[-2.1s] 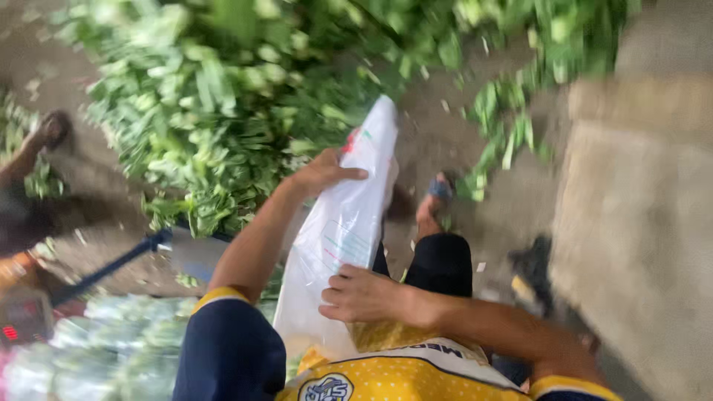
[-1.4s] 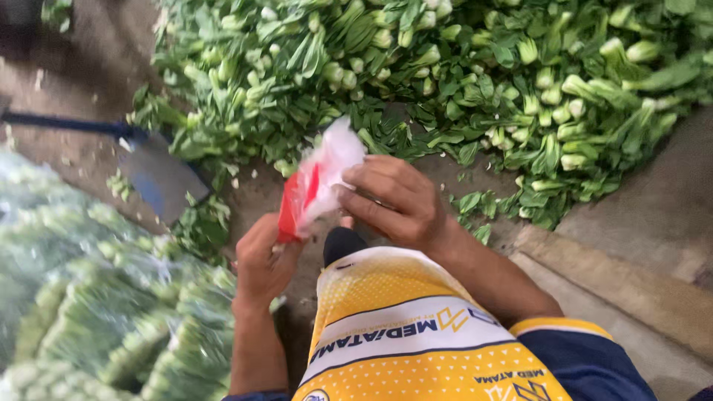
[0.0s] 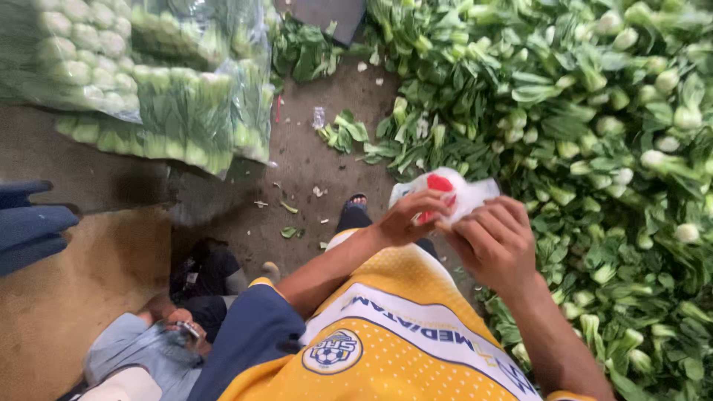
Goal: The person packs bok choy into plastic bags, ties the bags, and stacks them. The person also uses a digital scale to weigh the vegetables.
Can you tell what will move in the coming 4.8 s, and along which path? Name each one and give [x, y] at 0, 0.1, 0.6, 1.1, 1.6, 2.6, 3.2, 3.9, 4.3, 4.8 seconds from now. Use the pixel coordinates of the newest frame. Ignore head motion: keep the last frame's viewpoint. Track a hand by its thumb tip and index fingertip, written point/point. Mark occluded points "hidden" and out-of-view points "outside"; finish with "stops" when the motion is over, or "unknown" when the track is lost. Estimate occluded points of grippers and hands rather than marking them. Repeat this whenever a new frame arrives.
white and red pack of plastic bags: [438, 197] [424, 203] [422, 235] [404, 210] [305, 175] [224, 191] [257, 128] hidden hidden hidden
clear plastic bag: hidden hidden hidden [442, 255] [385, 203] [495, 11] outside [396, 10] [403, 40] outside
left hand: [441, 225]/[445, 208] [437, 237]/[444, 219] [430, 282]/[452, 257] [404, 261]/[404, 238] [331, 214]/[340, 202] [246, 179]/[245, 171] [253, 147]/[246, 144] [215, 45]/[219, 46] [225, 21]/[230, 22] [205, 40]/[209, 45]
right hand: [445, 226]/[455, 223] [441, 222]/[451, 220] [447, 249]/[450, 251] [478, 270]/[478, 269] [466, 261]/[447, 253] outside outside [423, 6]/[433, 6] [425, 36]/[435, 39] outside

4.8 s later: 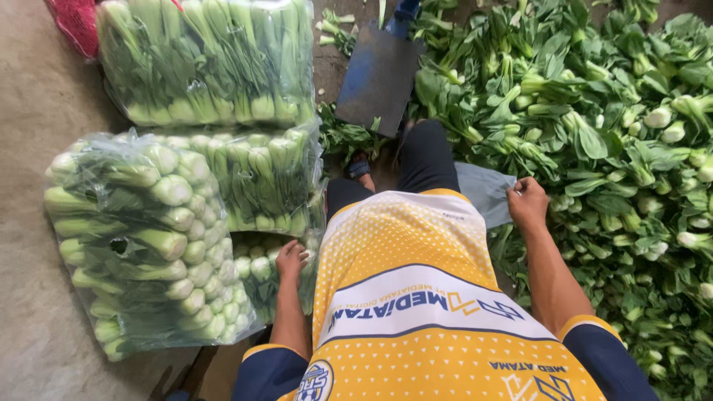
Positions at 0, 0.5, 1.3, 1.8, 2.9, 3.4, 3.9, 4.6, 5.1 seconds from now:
clear plastic bag: [485, 192] [463, 173] [480, 186] [394, 138] [409, 187] [436, 156] [356, 199] [387, 241] [387, 250]
single bok choy: hidden hidden hidden hidden hidden hidden [478, 92] [442, 72] [537, 71]
left hand: [301, 236]/[299, 228] [309, 227]/[309, 221] [327, 211]/[316, 195] [395, 189]/[391, 180] [403, 212]/[399, 208] [430, 174]/[422, 168] [331, 226]/[323, 237] [391, 254]/[388, 263] [389, 259]/[385, 265]
right hand: [504, 182]/[515, 183] [497, 192]/[507, 192] [508, 183]/[517, 183] [475, 72]/[474, 60] [434, 105]/[418, 70] [480, 179]/[485, 169] [475, 138]/[474, 132] [418, 83]/[434, 62] [540, 86]/[545, 90]

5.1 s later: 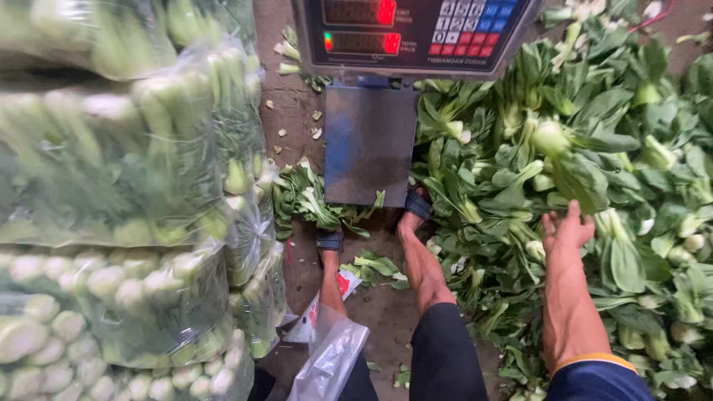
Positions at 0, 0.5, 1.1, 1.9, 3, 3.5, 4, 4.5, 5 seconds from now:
clear plastic bag: [331, 359] [303, 346] [297, 360] outside outside outside outside outside outside
left hand: [327, 379]/[325, 377] [316, 388]/[314, 374] outside outside outside outside outside outside outside
right hand: [570, 184]/[578, 186] [350, 363]/[320, 310] outside outside outside outside outside outside outside

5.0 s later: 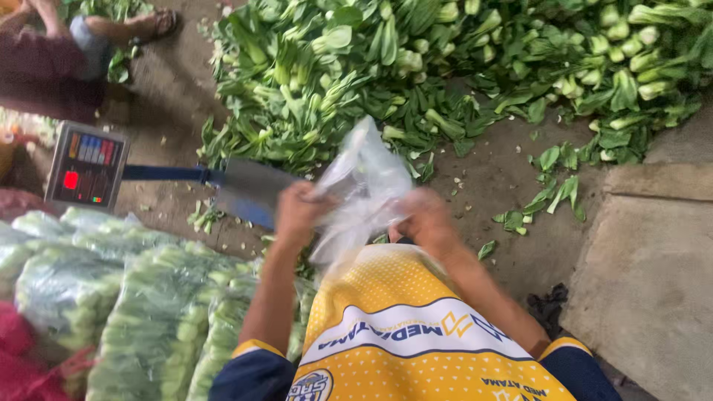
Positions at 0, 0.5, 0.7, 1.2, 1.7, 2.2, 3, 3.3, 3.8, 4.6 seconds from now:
clear plastic bag: [359, 195] [368, 212] [380, 196] [360, 202] [359, 217] [374, 207] [349, 118] [357, 179] [349, 169] [344, 173]
left hand: [325, 204]/[315, 200] [306, 184]/[304, 165] [306, 200]/[296, 170] [278, 200]/[279, 189] [277, 211]/[261, 188] [312, 242]/[308, 209] [241, 161]/[218, 146] [288, 223]/[282, 215] [231, 185]/[242, 175] [239, 193]/[232, 171]
right hand: [405, 210]/[403, 205] [445, 197]/[440, 170] [463, 164]/[465, 161] [434, 226]/[439, 192] [428, 237]/[433, 204] [442, 206]/[445, 191] [467, 133]/[472, 115] [445, 185]/[443, 173] [453, 116]/[453, 110] [454, 128]/[454, 119]

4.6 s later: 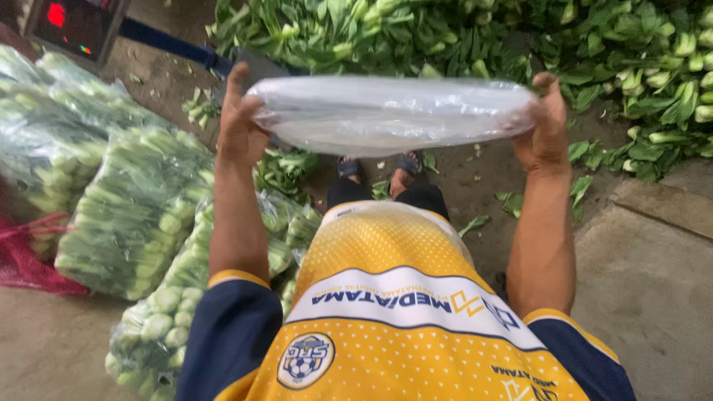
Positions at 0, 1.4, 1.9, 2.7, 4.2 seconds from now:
clear plastic bag: [390, 114] [405, 168] [462, 142] [545, 124] [441, 127]
left hand: [266, 100]/[261, 71] [328, 131]/[334, 135] [367, 123]/[366, 114] [468, 157]/[461, 138] [424, 152]/[418, 119]
right hand: [531, 99]/[533, 89] [498, 175]/[486, 169] [558, 164]/[562, 158] [622, 102]/[631, 80] [468, 111]/[448, 101]

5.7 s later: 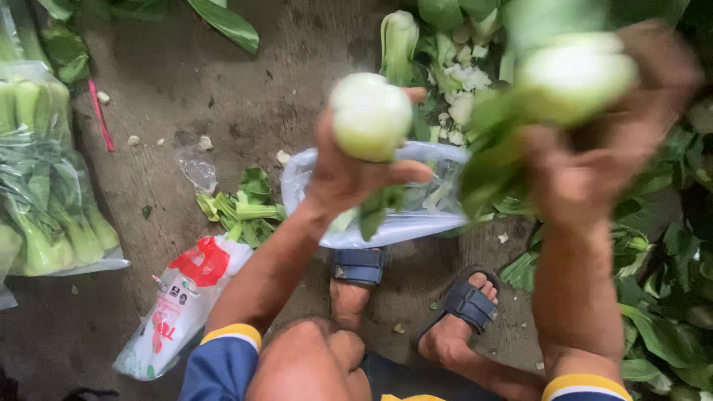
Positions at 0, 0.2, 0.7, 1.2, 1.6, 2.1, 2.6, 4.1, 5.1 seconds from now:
clear plastic bag: [384, 198] [384, 198] [384, 198] [384, 198] [384, 198] [384, 198] [329, 200] [368, 175] [403, 196]
bunch of bok choy heads: [371, 134] [389, 142] [199, 132] [251, 145] [374, 146] [370, 162] [399, 144] [346, 170] [393, 199]
left hand: [423, 176]/[401, 104] [418, 171]/[389, 106] [256, 129]/[156, 116] [275, 148]/[218, 111] [369, 166]/[338, 129] [360, 169]/[350, 150] [322, 185]/[306, 135] [310, 227]/[298, 201] [358, 235]/[383, 173]
right hand: [522, 133]/[595, 48] [412, 162]/[442, 75] [369, 117]/[363, 94] [427, 39]/outside [410, 150]/[443, 93] [374, 181]/[423, 111] [388, 184]/[413, 108] [313, 218]/[308, 205] [488, 207]/[465, 180]

